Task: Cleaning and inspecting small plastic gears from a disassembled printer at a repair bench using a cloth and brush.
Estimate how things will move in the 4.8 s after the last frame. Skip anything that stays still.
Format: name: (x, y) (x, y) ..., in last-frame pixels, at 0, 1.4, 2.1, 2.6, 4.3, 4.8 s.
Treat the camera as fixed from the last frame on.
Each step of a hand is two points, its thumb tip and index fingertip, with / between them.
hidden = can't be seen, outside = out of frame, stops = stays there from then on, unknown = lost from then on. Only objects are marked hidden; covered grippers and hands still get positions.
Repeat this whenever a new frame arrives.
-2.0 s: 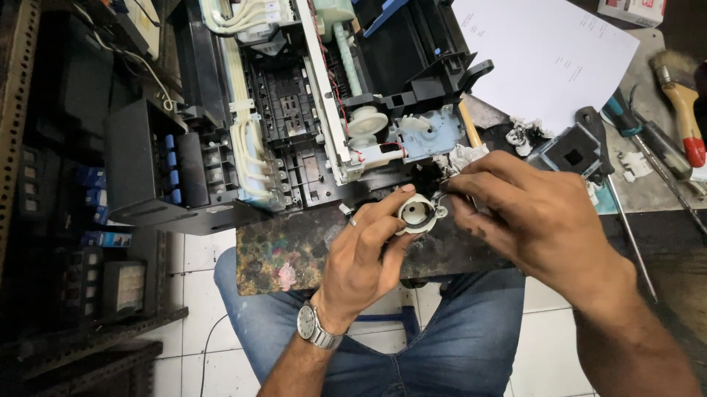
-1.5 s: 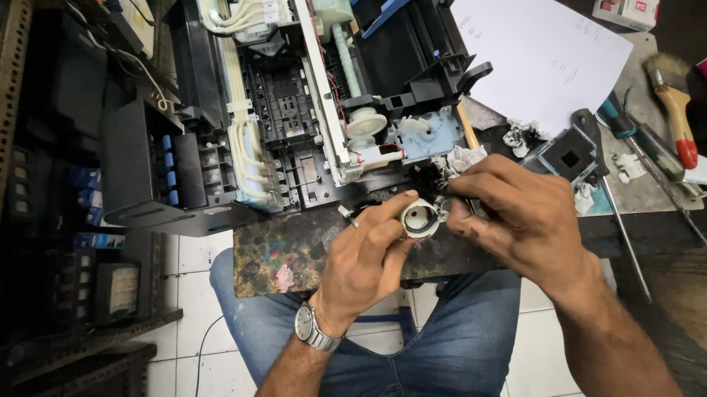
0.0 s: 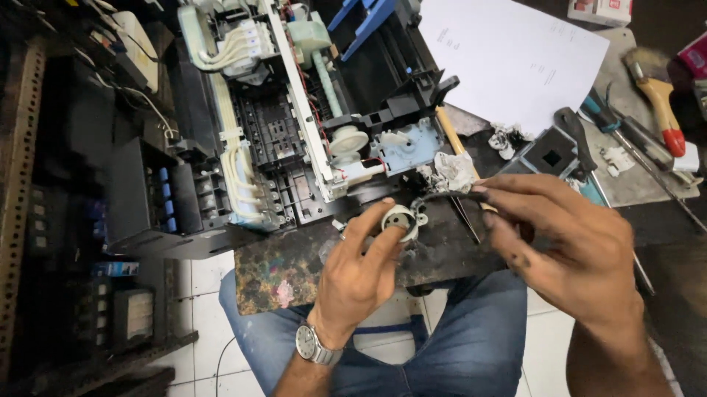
black and white printer pump assembly: (395, 224) (377, 228) (380, 238) (379, 225) (369, 227) (369, 227)
crumpled white cleaning tissue: (454, 170) (454, 170) (454, 170) (454, 170) (417, 260) (450, 242)
left hand: (394, 241)/(398, 223) (385, 238)/(378, 207) (381, 277)/(357, 223) (369, 258)/(360, 223) (432, 274)/(431, 263) (452, 257)/(451, 228)
right hand: (489, 219)/(490, 201) (403, 276)/(427, 232) (420, 273)/(431, 229) (474, 216)/(474, 199) outside unknown

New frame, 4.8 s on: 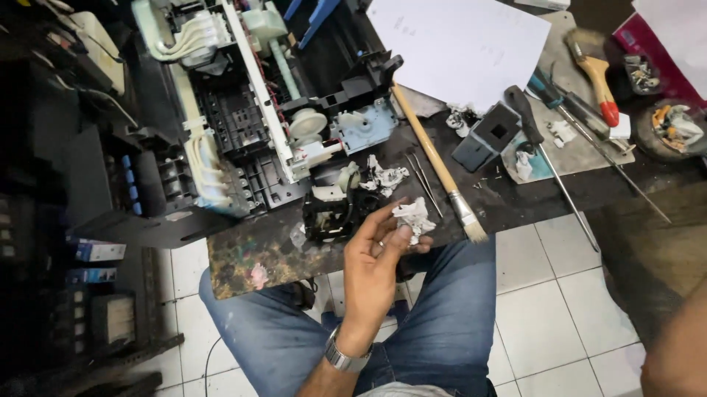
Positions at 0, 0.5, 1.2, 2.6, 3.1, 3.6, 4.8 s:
crumpled white cleaning tissue: (414, 218) (407, 211) (408, 221) (409, 233) (421, 234) (413, 238) (412, 215)
clear spray bottle with blue nozzle: hidden hidden (454, 291) outside outside hidden hidden
left hand: (407, 225)/(407, 200) (414, 226)/(407, 210) (407, 238)/(399, 206) (417, 246)/(396, 217) (426, 246)/(414, 221) (417, 252)/(397, 229) (357, 214)/(269, 190)

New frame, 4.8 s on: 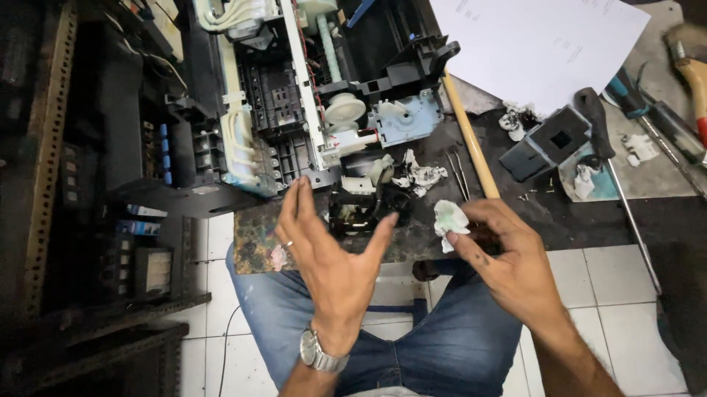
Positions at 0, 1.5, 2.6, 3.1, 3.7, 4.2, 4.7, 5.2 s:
black and white printer pump assembly: (367, 203) (386, 216) (378, 208) (391, 212) (379, 213) (370, 212) (370, 211) (380, 216)
crumpled white cleaning tissue: (450, 222) (418, 234) (435, 222) (423, 239) (463, 220) (416, 213) (427, 210) (441, 218)
left hand: (391, 216)/(303, 179) (386, 245)/(349, 210) (383, 240)/(340, 195) (393, 248)/(352, 221) (382, 243)/(327, 219) (380, 241)/(322, 212) (377, 246)/(326, 221) (386, 249)/(336, 225)
right hand: (452, 235)/(452, 214) (410, 228)/(398, 239) (434, 237)/(422, 220) (412, 235)/(405, 242) (473, 228)/(458, 233) (418, 237)/(410, 215) (398, 220)/(422, 208) (411, 225)/(434, 227)

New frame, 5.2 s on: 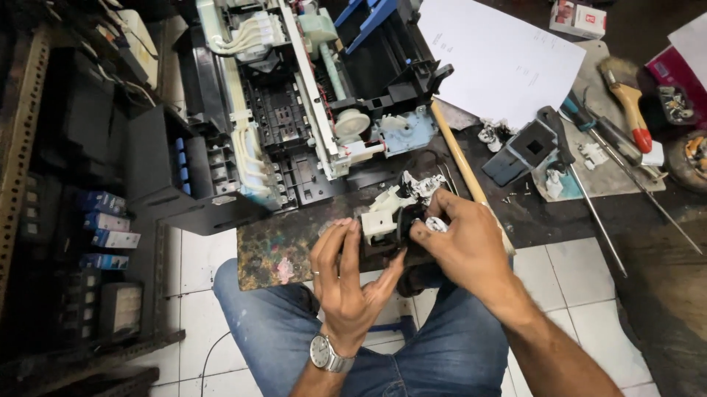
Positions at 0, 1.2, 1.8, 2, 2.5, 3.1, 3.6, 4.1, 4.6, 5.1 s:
black and white printer pump assembly: (389, 219) (361, 228) (362, 217) stops
crumpled white cleaning tissue: (436, 224) (398, 235) (478, 161) stops
white plastic gear rotor: (592, 154) (592, 154) (592, 154) (592, 154) (592, 154) (592, 154) (600, 148) (607, 151) (527, 229) (482, 237)
left hand: (400, 248)/(356, 226) (384, 248)/(333, 223) (382, 234)/(326, 207) (382, 233)/(327, 205) unknown
right hand: (416, 227)/(438, 227) (411, 239)/(408, 226) (574, 188)/(586, 191) (615, 176)/(627, 176) (613, 172)/(595, 161) (621, 159)/(626, 136) (592, 163)/(605, 146) (603, 160)/(621, 146) (539, 241)/(553, 223) (491, 246)/(493, 221)

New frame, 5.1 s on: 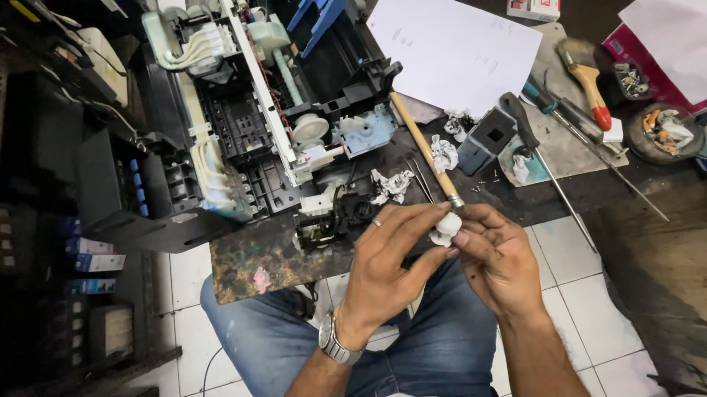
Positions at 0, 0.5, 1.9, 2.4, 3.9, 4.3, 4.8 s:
crumpled white cleaning tissue: (443, 153) (443, 153) (443, 153) (443, 153) (443, 153) (443, 151) (413, 222)
white plastic gear rotor: (445, 228) (429, 221) (436, 220) (413, 219) (388, 231) (385, 229) (394, 229)
tiny white plastic roller: hidden (448, 236) (448, 223) (523, 190) hidden hidden hidden
left hand: (453, 247)/(447, 209) (440, 238)/(425, 199) (436, 240)/(428, 201) (417, 238)/(400, 208) (399, 251)/(380, 217) (397, 247)/(378, 215) (404, 244)/(384, 209)
right hand: (458, 236)/(459, 211) (445, 253)/(456, 230) (445, 236)/(456, 221) (519, 196)/(532, 180) (453, 184)/(458, 158) (440, 171)/(446, 162) (426, 253)/(431, 232)

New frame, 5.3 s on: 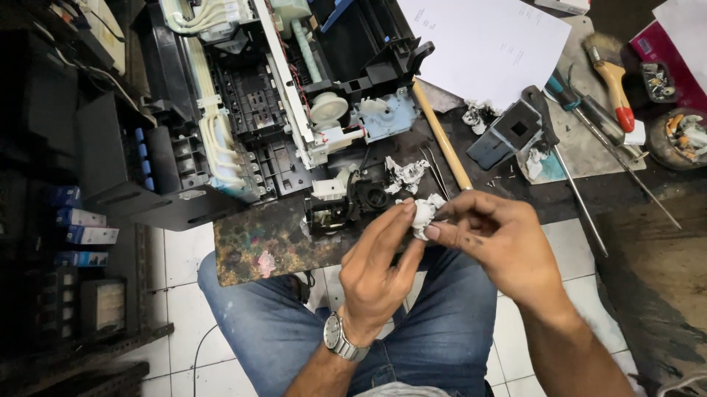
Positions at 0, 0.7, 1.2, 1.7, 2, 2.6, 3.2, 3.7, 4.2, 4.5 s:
crumpled white cleaning tissue: (428, 213) (453, 159) (451, 167) stops
white plastic gear rotor: (418, 224) (416, 214) (418, 214) (424, 219) (425, 221) (429, 227) (430, 236) (427, 262) (418, 222) (404, 193)
tiny white plastic roller: hidden hidden (455, 217) (437, 225) hidden hidden hidden hidden (391, 211) hidden
left hand: (421, 230)/(407, 208) (422, 231)/(406, 200) (430, 236)/(406, 193) (427, 236)/(411, 203) (428, 236)/(413, 205) (432, 242)/(416, 214) (437, 259)/(422, 218) (425, 278)/(414, 249) (405, 259)/(376, 231) (331, 239)/(313, 227)
right hand: (431, 236)/(439, 221) (456, 173)/(481, 144) (460, 231)/(462, 206) (437, 241)/(444, 223) (434, 240)/(449, 217) (439, 244)/(454, 213) (456, 231)/(446, 206) (444, 265)/(425, 250) (432, 231)/(420, 203) (422, 204)/(415, 179)

